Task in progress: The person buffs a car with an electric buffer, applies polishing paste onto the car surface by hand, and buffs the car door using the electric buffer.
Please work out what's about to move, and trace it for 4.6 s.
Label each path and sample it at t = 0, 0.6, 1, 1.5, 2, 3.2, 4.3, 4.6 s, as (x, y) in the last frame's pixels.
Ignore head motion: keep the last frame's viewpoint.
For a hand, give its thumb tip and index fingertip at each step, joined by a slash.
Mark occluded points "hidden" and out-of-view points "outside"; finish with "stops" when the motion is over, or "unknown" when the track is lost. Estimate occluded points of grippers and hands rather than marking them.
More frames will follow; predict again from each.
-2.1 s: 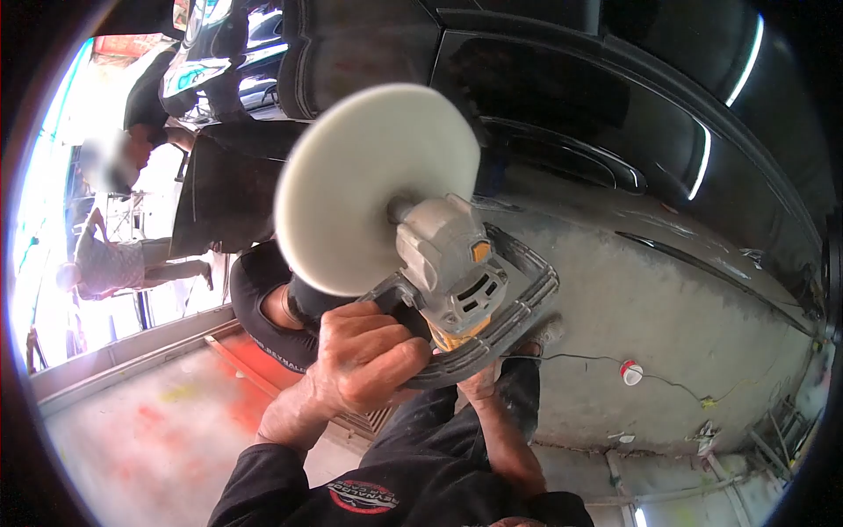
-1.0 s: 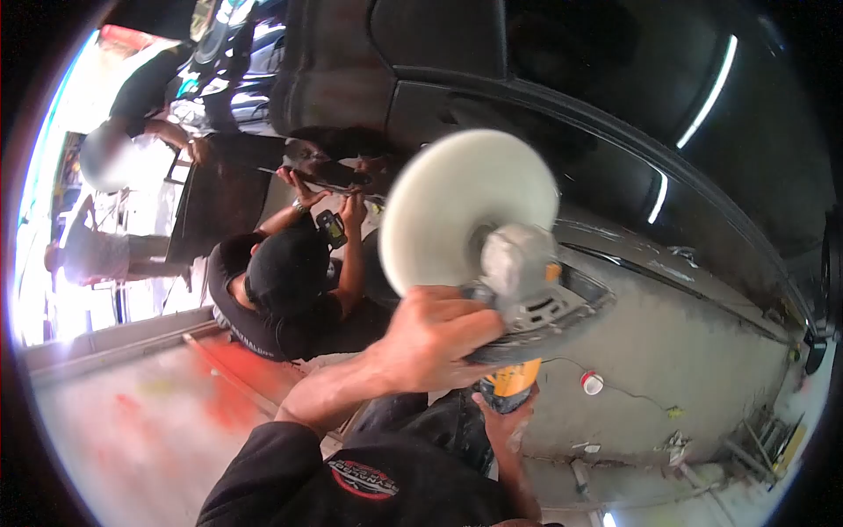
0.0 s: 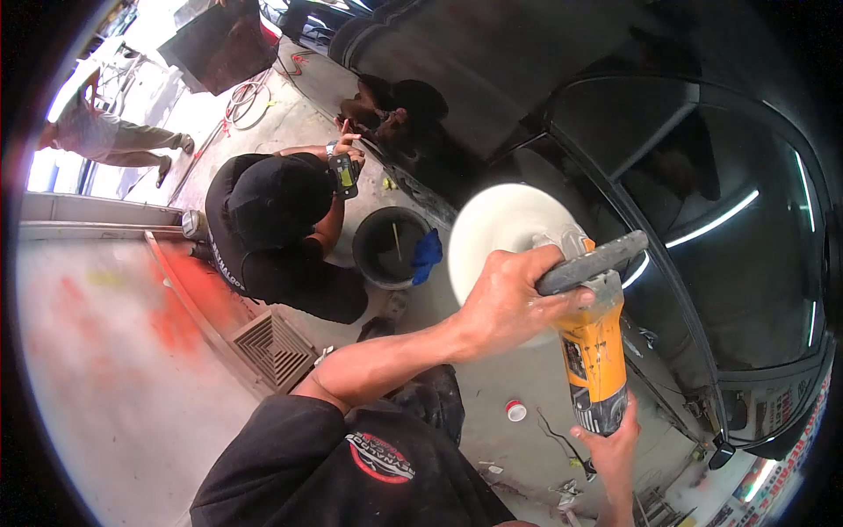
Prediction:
yellow and grey electric buffer with white pad: (580, 283) (488, 248) (507, 245) (583, 307) (623, 352) (633, 379) (549, 325) (555, 326)
left hand: (586, 299)/(565, 284) (488, 287)/(465, 264) (507, 289)/(487, 262) (595, 356)/(589, 333) (624, 398)/(631, 379) (634, 415)/(642, 402) (575, 373)/(574, 359) (580, 377)/(579, 363)
right hand: (572, 431)/(616, 385) (474, 375)/(524, 344) (476, 372)/(529, 344) (513, 398)/(561, 389) (522, 422)/(558, 423) (538, 416)/(560, 422) (482, 407)/(516, 391) (479, 404)/(515, 389)

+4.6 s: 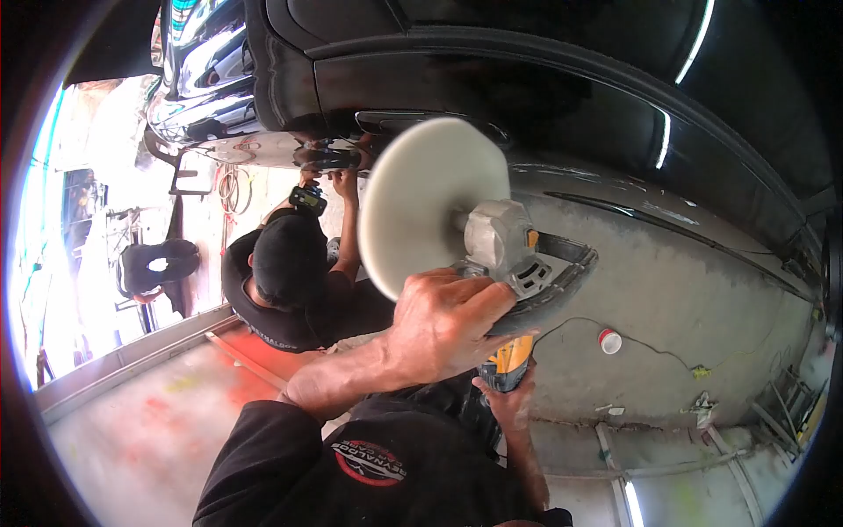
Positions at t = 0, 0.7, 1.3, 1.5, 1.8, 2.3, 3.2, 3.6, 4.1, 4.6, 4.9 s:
yellow and grey electric buffer with white pad: (503, 253) (545, 257) (460, 215) (414, 190) (359, 156) (399, 139) (549, 163) (470, 108) (481, 75) (553, 141) (577, 175)
left hand: (522, 330)/(495, 310) (570, 338)/(537, 312) (407, 259)/(373, 240) (318, 232)/(290, 227) (242, 207)/(234, 199) (265, 156)/(271, 173) (580, 115)/(514, 131) (391, 38)/(350, 84) outside/(380, 34) (641, 124)/(591, 113) (682, 199)/(636, 172)
right hand: (472, 381)/(521, 348) (522, 411)/(573, 368) (544, 444)/(602, 346) (528, 447)/(595, 332) (499, 439)/(574, 281) (559, 428)/(626, 268) (646, 439)/(689, 332) (629, 416)/(666, 268) (671, 407)/(698, 239) (655, 412)/(676, 315) (636, 408)/(654, 330)

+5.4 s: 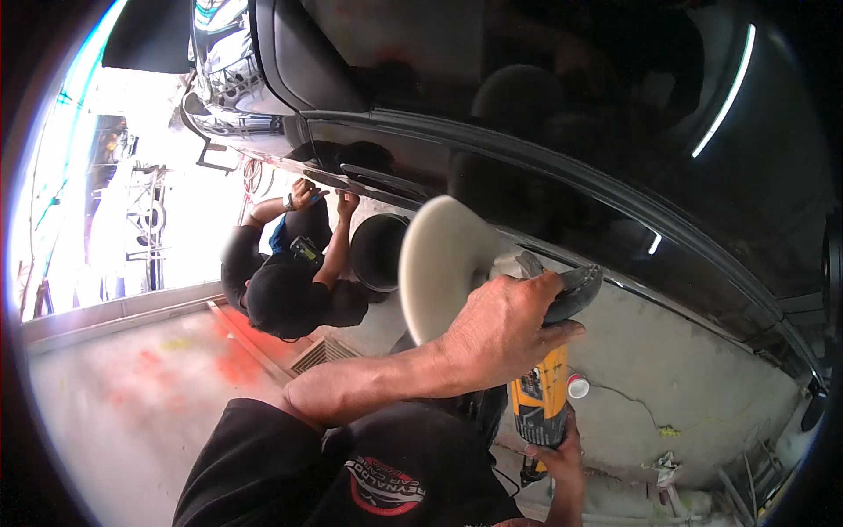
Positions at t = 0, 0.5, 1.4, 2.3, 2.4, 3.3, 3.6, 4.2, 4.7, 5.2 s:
yellow and grey electric buffer with white pad: (520, 274) (521, 274) (516, 274) (377, 242) (368, 242) (449, 295) (488, 297) (494, 288) (458, 276) (403, 269)
left hand: (571, 332)/(552, 302) (573, 327)/(553, 300) (567, 336)/(548, 310) (337, 299)/(319, 272) (319, 292)/(302, 267) (434, 365)/(416, 337) (500, 367)/(483, 345) (525, 347)/(507, 326) (473, 349)/(454, 323) (385, 335)/(360, 309)
right hand: (522, 453)/(556, 399) (519, 451)/(552, 398) (510, 457)/(541, 409) (418, 444)/(483, 379) (410, 435)/(474, 372) (445, 443)/(501, 401) (467, 440)/(515, 400) (471, 428)/(506, 387) (445, 432)/(491, 388) (407, 422)/(464, 381)

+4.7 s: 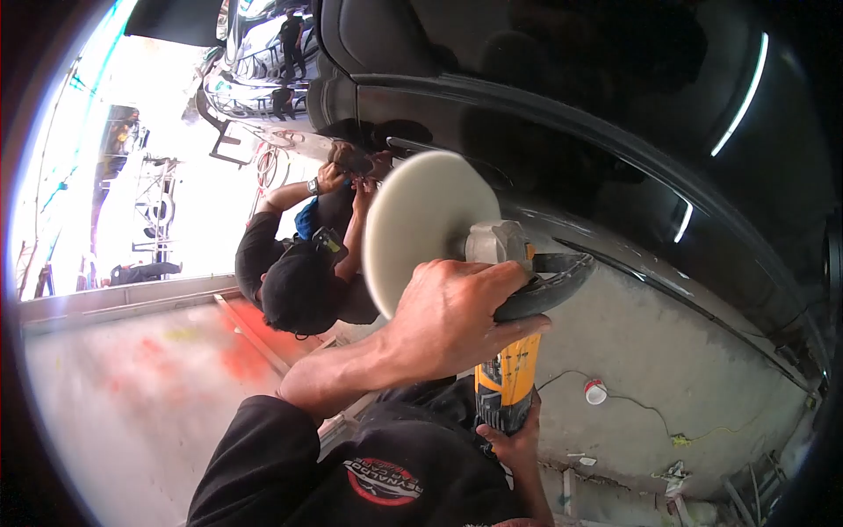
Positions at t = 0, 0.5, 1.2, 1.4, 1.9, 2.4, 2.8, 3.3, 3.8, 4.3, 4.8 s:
yellow and grey electric buffer with white pad: (501, 253) (442, 243) (521, 272) (520, 278) (427, 252) (380, 225) (387, 222) (367, 227) (403, 244) (440, 270) (457, 282)
left hand: (529, 324)/(509, 294) (436, 303)/(406, 270) (545, 336)/(532, 308) (536, 342)/(523, 315) (378, 290)/(364, 260) (305, 249)/(313, 236) (313, 250)/(321, 235) (292, 263)/(295, 245) (330, 281)/(322, 258) (379, 309)/(366, 285) (380, 334)/(372, 306)
right hand: (475, 428)/(525, 380) (433, 418)/(496, 373) (467, 430)/(519, 394) (465, 429)/(518, 397) (420, 436)/(498, 398) (393, 444)/(484, 400) (396, 438)/(484, 395) (397, 424)/(477, 374) (420, 416)/(489, 378) (441, 411)/(505, 388) (481, 416)/(530, 389)

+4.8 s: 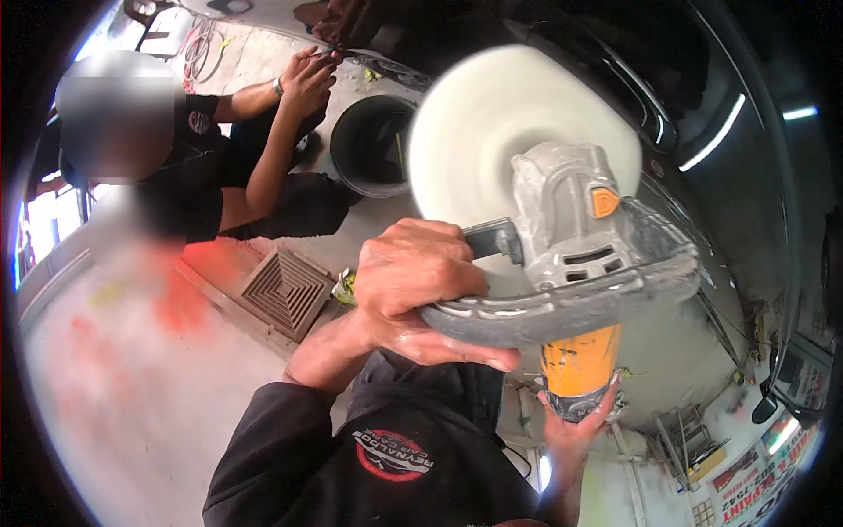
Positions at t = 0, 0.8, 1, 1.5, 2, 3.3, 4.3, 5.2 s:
yellow and grey electric buffer with white pad: (569, 231) (566, 234) (578, 247) (605, 275) (615, 289) (560, 235) (695, 288) (747, 280)
left hand: (510, 360)/(479, 293) (508, 373)/(479, 307) (525, 378)/(502, 316) (555, 403)/(536, 351) (572, 402)/(559, 357) (514, 456)/(458, 373) outside/(710, 471) (799, 422)/(784, 378)
right hand: (541, 396)/(616, 373) (536, 396)/(610, 374) (541, 399)/(613, 381) (559, 411)/(627, 398) (552, 416)/(621, 403) (525, 410)/(603, 386) (576, 499)/(674, 438) (654, 487)/(710, 423)

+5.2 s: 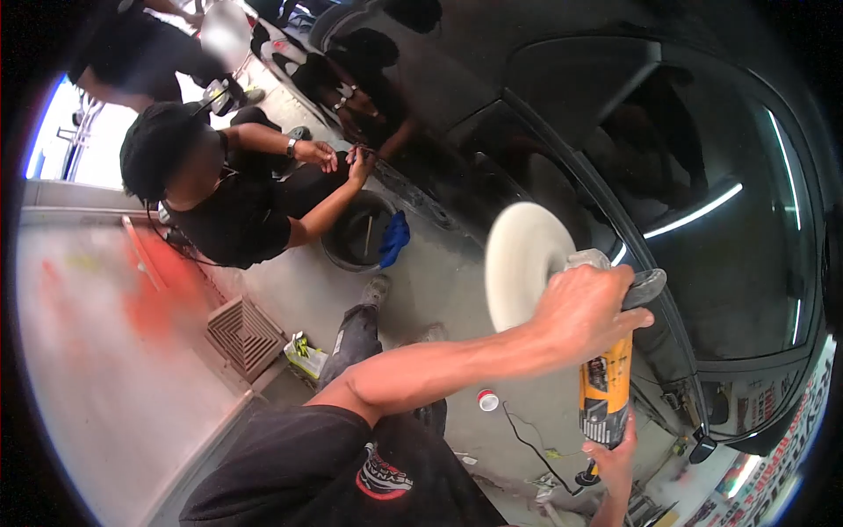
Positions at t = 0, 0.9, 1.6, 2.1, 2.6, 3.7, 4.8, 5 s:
yellow and grey electric buffer with white pad: (593, 277) (568, 254) (586, 243) (548, 200) (585, 281) (476, 198) (482, 236) (483, 248)
left hand: (641, 316)/(613, 298) (617, 215)/(585, 206) (640, 236)/(613, 228) (577, 165)/(540, 158) (615, 310)/(605, 283) (471, 271)/(503, 274) (491, 310)/(511, 311) (491, 316)/(509, 317)
right hand: (582, 443)/(617, 398) (608, 378)/(634, 329) (611, 389)/(634, 350) (566, 360)/(611, 298) (535, 412)/(579, 376) (372, 245)/(410, 232) (370, 241)/(397, 239) (374, 255)/(402, 253)

